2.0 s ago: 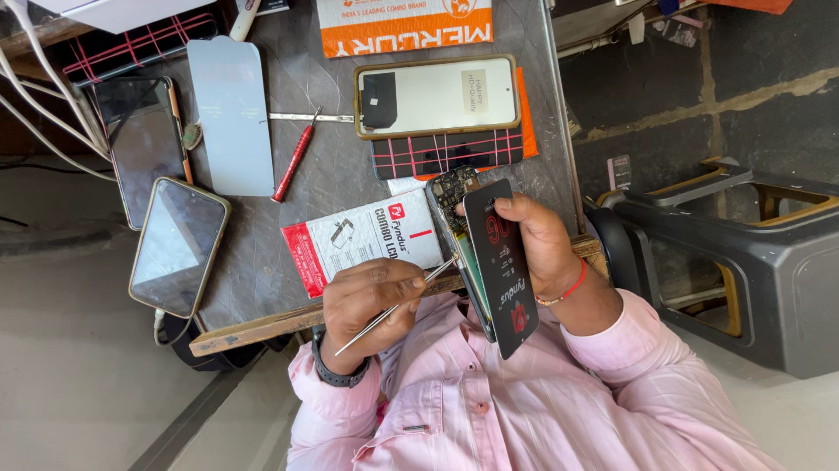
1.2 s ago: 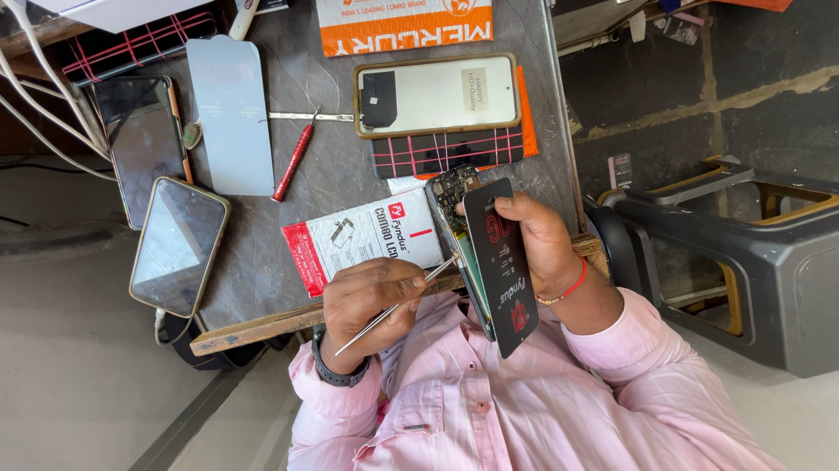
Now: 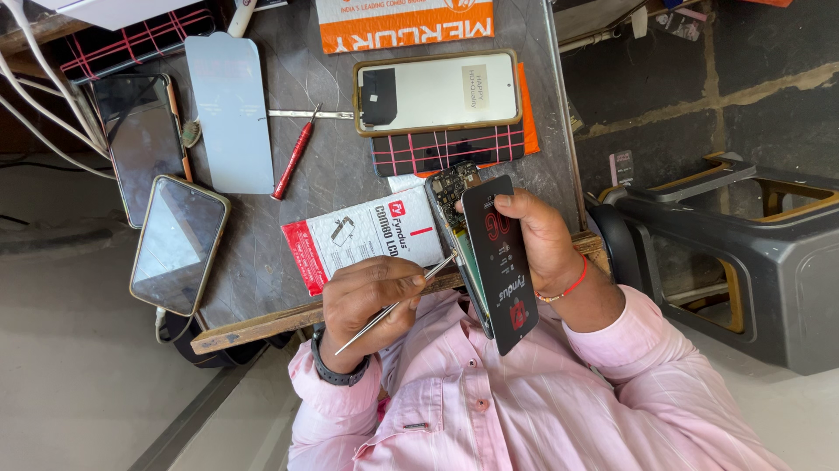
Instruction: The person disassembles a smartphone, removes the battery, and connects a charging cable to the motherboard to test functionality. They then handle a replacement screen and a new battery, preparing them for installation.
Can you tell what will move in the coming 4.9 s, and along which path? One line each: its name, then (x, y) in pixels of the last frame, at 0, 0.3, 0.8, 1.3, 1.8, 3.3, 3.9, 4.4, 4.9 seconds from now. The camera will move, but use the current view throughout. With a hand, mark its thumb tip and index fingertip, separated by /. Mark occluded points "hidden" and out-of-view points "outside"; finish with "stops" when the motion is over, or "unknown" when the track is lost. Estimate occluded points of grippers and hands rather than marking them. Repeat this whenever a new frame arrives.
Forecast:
metal tweezers: (396, 305) (396, 305) (396, 304) (397, 306) (397, 307) (340, 220) stops
black Fyndus replacement screen: (501, 264) (501, 264) (501, 264) (501, 264) (501, 263) (457, 259) (436, 281) (425, 315) (441, 330)
opened smartphone body: (463, 245) (463, 245) (463, 244) (463, 245) (463, 244) (441, 214) (434, 216) (444, 242) (449, 253)
left hand: (412, 293)/(417, 282) (412, 291)/(416, 281) (411, 294)/(415, 282) (414, 296)/(418, 284) (415, 298)/(417, 285) (436, 283)/(418, 254) (414, 280)/(410, 278) (401, 318)/(400, 308) (413, 334)/(413, 326)
right hand: (502, 199)/(468, 204) (502, 198)/(468, 203) (503, 199)/(467, 206) (504, 200)/(468, 207) (505, 200)/(469, 207) (475, 214)/(445, 210) (496, 236)/(438, 224) (465, 228)/(457, 154) (469, 235)/(448, 201)

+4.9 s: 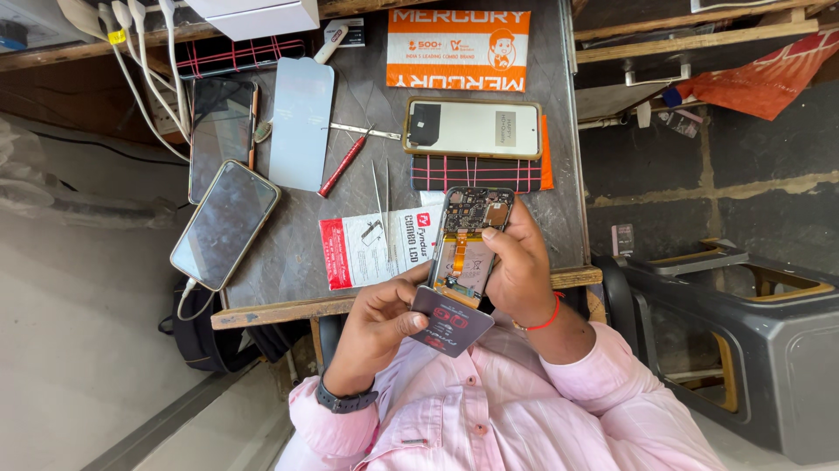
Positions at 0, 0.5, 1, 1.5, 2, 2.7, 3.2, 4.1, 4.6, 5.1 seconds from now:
black Fyndus replacement screen: (450, 321) (465, 326) (475, 330) (479, 325) (459, 264) (474, 225) (503, 208) (499, 224) stops
opened smartphone body: (468, 247) (467, 251) (471, 244) (473, 239) (465, 218) (469, 225) (496, 206) (496, 228) stops
left hand: (424, 320)/(424, 315) (437, 327)/(435, 324) (449, 336)/(445, 331) (454, 330)/(448, 327) (434, 262)/(436, 263) (461, 217)/(446, 202) (485, 287)/(450, 208) (318, 253)/(284, 225) (165, 143)/(172, 149) (207, 271)/(192, 255)
right hand: (488, 234)/(473, 202) (477, 230)/(467, 203) (477, 231)/(477, 197) (476, 220)/(479, 191) (505, 216)/(478, 190) (516, 196)/(484, 177) (550, 190)/(517, 166) (547, 210)/(490, 183) (541, 212)/(480, 188) (541, 209)/(479, 184)

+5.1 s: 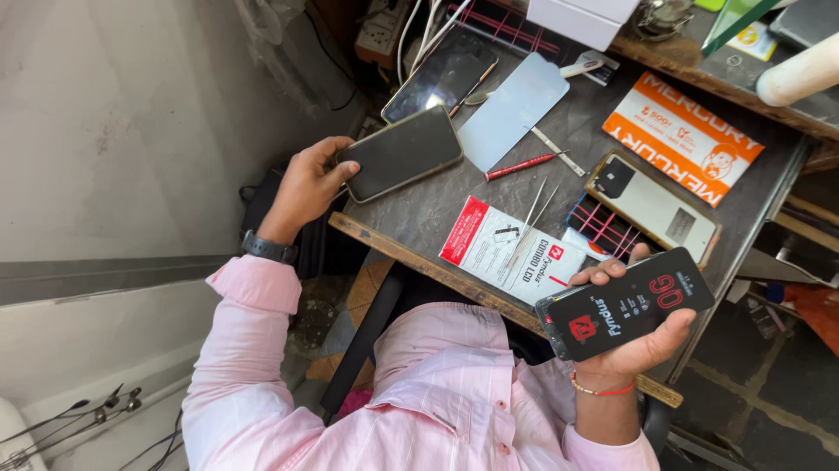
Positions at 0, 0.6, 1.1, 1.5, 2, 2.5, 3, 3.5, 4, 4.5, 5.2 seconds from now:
black Fyndus replacement screen: (628, 305) (630, 305) (631, 302) (633, 303) (634, 301) (635, 297) (654, 298) (657, 302) (666, 307) (659, 307) (636, 306)
opened smartphone body: (623, 306) (624, 306) (626, 303) (627, 305) (629, 302) (631, 299) (642, 298) (646, 301) (658, 307) (652, 308) (629, 308)
white charging cable: hidden (371, 189) (403, 184) (363, 240) (368, 251) (369, 255) (494, 304) (578, 326) (569, 319) (560, 322) (509, 353)
smartphone in yellowish clear case: (400, 153) (468, 171) (475, 170) (428, 199) stops
red precision screwdriver: (520, 166) (558, 176) (566, 178) stops
left hand: (357, 165)/(354, 144) (393, 201)/(386, 168) (412, 189)/(409, 179) (376, 240)/(371, 228) (385, 242)/(379, 237) (380, 246)/(375, 238) (486, 312)/(496, 289) (570, 334)/(572, 319) (562, 332)/(563, 316) (556, 334)/(553, 323) (534, 276)/(531, 267)
right hand: (693, 320)/(637, 265) (696, 318)/(640, 264) (694, 315)/(640, 262) (694, 320)/(640, 265) (701, 317)/(645, 264) (699, 320)/(646, 264) (743, 309)/(668, 241) (742, 314)/(680, 239) (760, 340)/(693, 249) (747, 347)/(685, 256) (726, 327)/(645, 262)

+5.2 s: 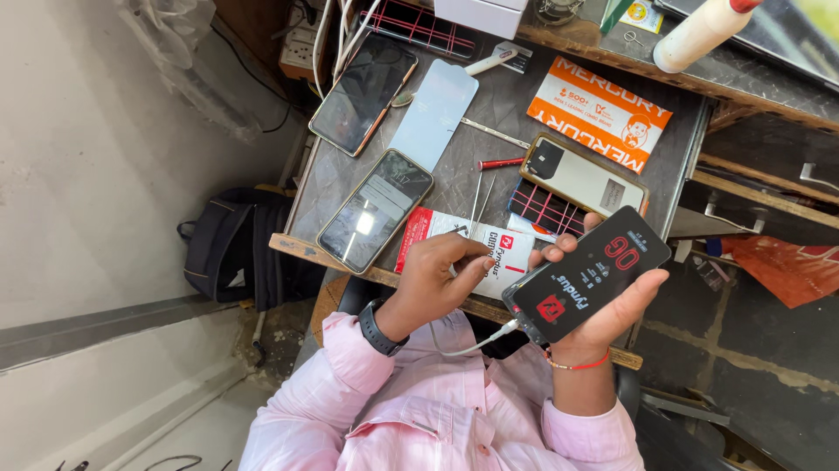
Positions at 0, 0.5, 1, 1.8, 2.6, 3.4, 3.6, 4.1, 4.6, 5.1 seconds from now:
black Fyndus replacement screen: (590, 275) (570, 280) (565, 284) (573, 286) (571, 291) stops
opened smartphone body: (585, 277) (565, 281) (559, 286) (569, 288) (568, 294) stops
white charging cable: (480, 344) (470, 353) (467, 360) (481, 359) (480, 355) (482, 360) (482, 360) (482, 361) (481, 363) (486, 356)
right hand: (672, 279)/(591, 231) (646, 275)/(567, 232) (640, 280)/(560, 235) (649, 286)/(567, 233) (647, 297)/(564, 239) (644, 298)/(562, 241) stops

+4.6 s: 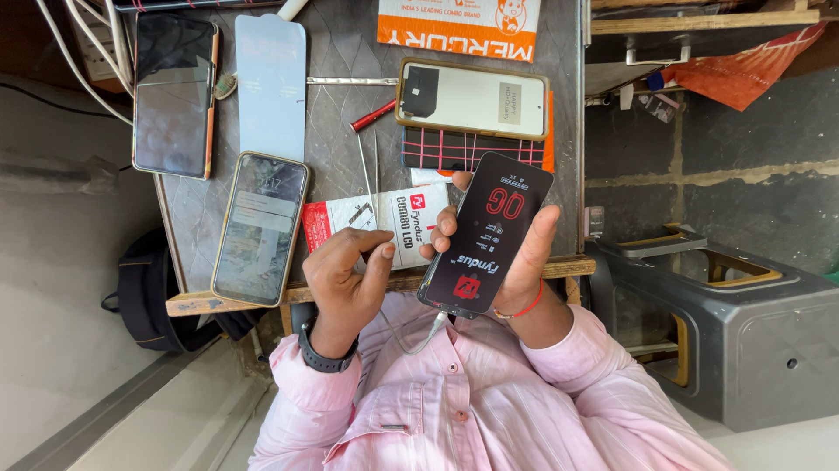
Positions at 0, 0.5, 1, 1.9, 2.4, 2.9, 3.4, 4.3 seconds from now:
white charging cable: (422, 345) (424, 338) (419, 332) (421, 332) (416, 340) (406, 352) (418, 345) (420, 343)

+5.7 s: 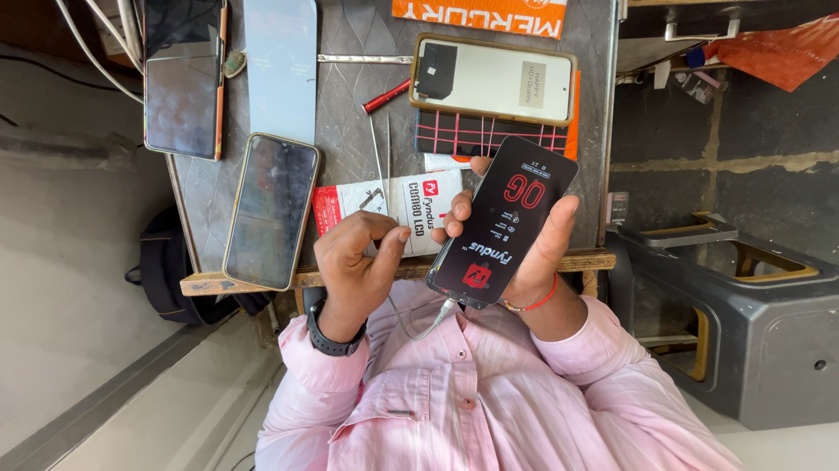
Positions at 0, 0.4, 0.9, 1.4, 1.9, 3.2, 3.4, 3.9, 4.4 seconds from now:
left hand: (405, 225)/(391, 236) (396, 221)/(384, 224) (395, 226)/(387, 231) (400, 230)/(390, 234) (399, 227)/(391, 233) (399, 226)/(389, 232) (399, 227)/(389, 233) (480, 296)/(435, 224) (484, 291)/(455, 218)
right hand: (583, 199)/(477, 168) (585, 200)/(479, 166) (582, 198)/(478, 177) (583, 202)/(481, 177) (583, 199)/(481, 176) (583, 199)/(476, 164) (583, 199)/(476, 167) (579, 196)/(486, 152) (576, 206)/(495, 150)

